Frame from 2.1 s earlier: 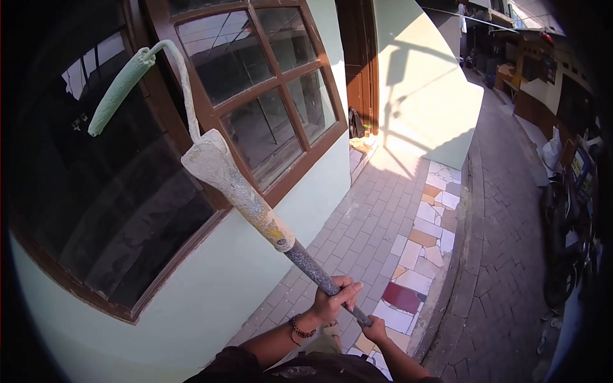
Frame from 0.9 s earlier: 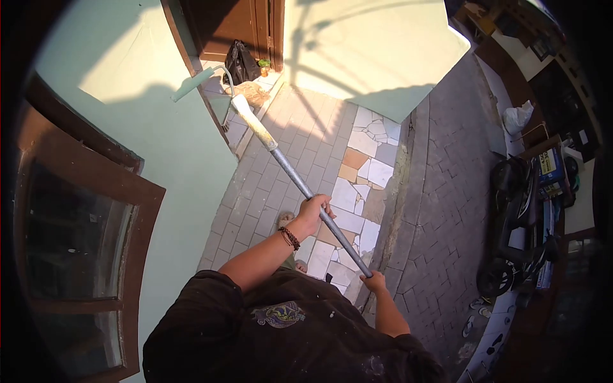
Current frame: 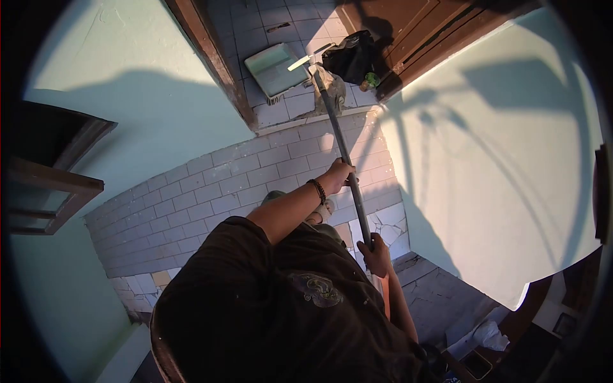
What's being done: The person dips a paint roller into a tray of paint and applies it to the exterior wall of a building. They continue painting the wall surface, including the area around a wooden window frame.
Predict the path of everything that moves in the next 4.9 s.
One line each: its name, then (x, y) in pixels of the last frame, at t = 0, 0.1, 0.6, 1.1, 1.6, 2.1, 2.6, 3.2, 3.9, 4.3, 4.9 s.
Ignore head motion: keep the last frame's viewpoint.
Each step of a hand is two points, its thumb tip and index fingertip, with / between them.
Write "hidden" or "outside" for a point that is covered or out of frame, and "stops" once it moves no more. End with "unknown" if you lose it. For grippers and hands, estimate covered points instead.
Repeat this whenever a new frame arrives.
paint roller on a long grey extension pole: (342, 148) (341, 139) (328, 84) (313, 57) (318, 61) (320, 56) (306, 48) (325, 68) (332, 62) (319, 51) (328, 74)
left hand: (356, 167)/(354, 167) (355, 154)/(352, 153) (334, 94)/(332, 94) (320, 68)/(318, 70) (333, 74)/(330, 77) (332, 68)/(328, 72) (320, 62)/(318, 64) (344, 78)/(333, 84) (352, 75)/(346, 83) (335, 62)/(330, 69) (347, 85)/(344, 94)
right hand: (360, 242)/(368, 241) (368, 223)/(373, 222) (385, 139)/(385, 126) (362, 83)/(360, 73) (384, 98)/(380, 86) (377, 90)/(373, 77) (363, 82)/(359, 71) (401, 108)/(395, 95) (406, 96)/(401, 85) (387, 86)/(381, 73) (388, 117)/(390, 113)

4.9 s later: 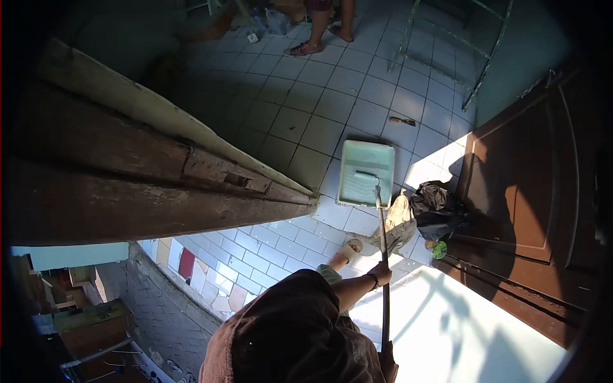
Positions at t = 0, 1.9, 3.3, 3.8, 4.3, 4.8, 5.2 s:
paint roller on a long grey extension pole: (385, 257) hidden (39, 223) (27, 216) hidden hidden hidden

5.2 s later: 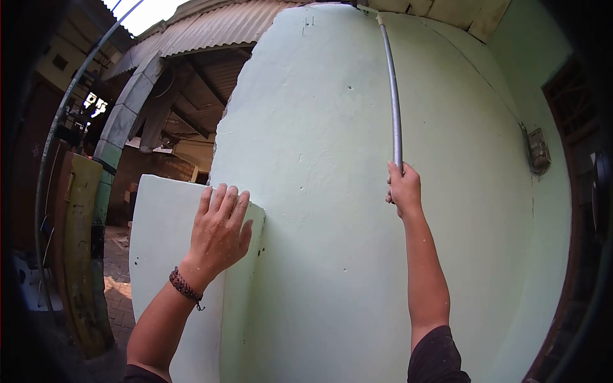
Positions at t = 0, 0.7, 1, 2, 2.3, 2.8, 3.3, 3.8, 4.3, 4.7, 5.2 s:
paint roller on a long grey extension pole: (394, 81) (349, 50) (345, 40) (344, 49) (341, 53) (334, 60) (332, 37) (343, 69) (338, 53) (343, 43) (346, 56)
left hand: (245, 221)/(244, 197) (233, 215)/(242, 194) (232, 216)/(241, 195) (226, 215)/(233, 202) stops
right hand: (391, 162)/(390, 173) (356, 91)/(365, 83) (357, 75)/(360, 71) (364, 97)/(376, 88) (362, 111)/(374, 100) (350, 123)/(365, 112) (351, 84)/(362, 73) (369, 147)/(380, 128) (359, 115)/(371, 98) (364, 105)/(377, 90) (363, 152)/(385, 147)

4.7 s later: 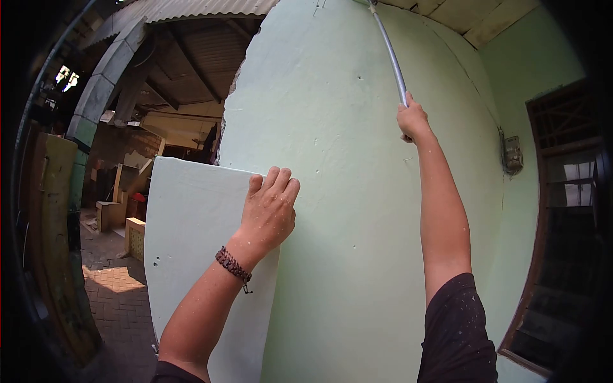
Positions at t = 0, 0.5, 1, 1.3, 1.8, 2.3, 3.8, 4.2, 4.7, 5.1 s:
paint roller on a long grey extension pole: (391, 51) (394, 64) (380, 44) (375, 45) (376, 35) (378, 46) (363, 90) (367, 96) (352, 45) (348, 81)
right hand: (401, 111)/(410, 99) (398, 152)/(411, 149) (395, 114)/(404, 110) (389, 114)/(398, 95) (391, 84)/(394, 71) (397, 108)/(397, 88) (370, 187)/(376, 161) (373, 209)/(384, 180) (369, 117)/(372, 93) (355, 193)/(364, 163)

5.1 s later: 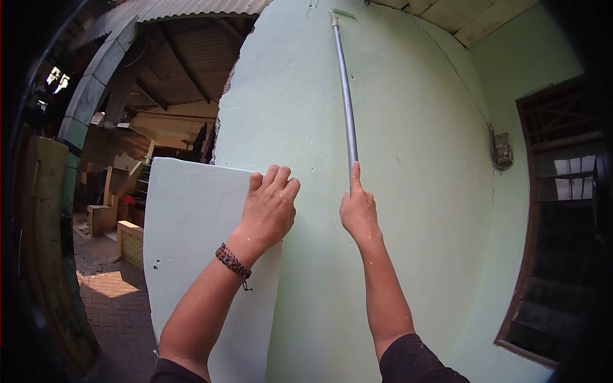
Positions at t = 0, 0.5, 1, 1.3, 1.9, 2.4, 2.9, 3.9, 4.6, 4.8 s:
paint roller on a long grey extension pole: (345, 82) (340, 49) (337, 22) (332, 34) (335, 33) (359, 58) (367, 146) (472, 173) (425, 98) (407, 86)
left hand: (283, 202)/(288, 195) (283, 201)/(287, 196) (282, 200)/(287, 198) (282, 202)/(288, 199) (283, 203)/(288, 197) (282, 201)/(288, 195) (354, 237)/(355, 223) (500, 266)/(485, 281) (322, 195)/(325, 169) (301, 196)/(299, 173)
right hand: (353, 191)/(361, 162) (355, 129)/(359, 103) (359, 66)/(358, 50) (351, 87)/(353, 68) (356, 80)/(356, 62) (374, 130)/(385, 115) (360, 315)/(350, 315) outside (435, 188)/(439, 177) (414, 154)/(417, 145)

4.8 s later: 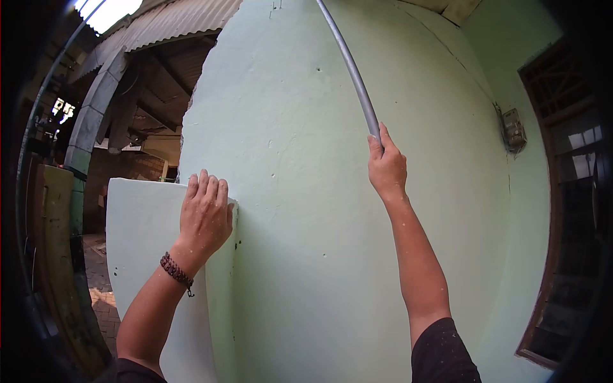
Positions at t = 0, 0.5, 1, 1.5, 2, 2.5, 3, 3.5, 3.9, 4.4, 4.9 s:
paint roller on a long grey extension pole: (348, 56) (322, 38) (312, 32) (318, 32) (320, 37) (320, 35) (317, 35) (294, 27) (290, 35) (292, 35) (302, 69)
left hand: (227, 206)/(220, 180) (210, 209)/(208, 188) (207, 208)/(206, 188) (209, 210)/(207, 190) (208, 211)/(207, 190) (206, 211)/(206, 189) (206, 211)/(205, 192) (205, 211)/(204, 192) (202, 208)/(201, 198) stops
right hand: (373, 138)/(381, 127) (340, 79)/(346, 74) (333, 65)/(338, 64) (338, 66)/(345, 62) (342, 73)/(351, 66) (345, 73)/(352, 68) (341, 77)/(350, 69) (315, 56)/(325, 51) (313, 76)/(322, 69) (322, 76)/(334, 65) (334, 154)/(349, 134)

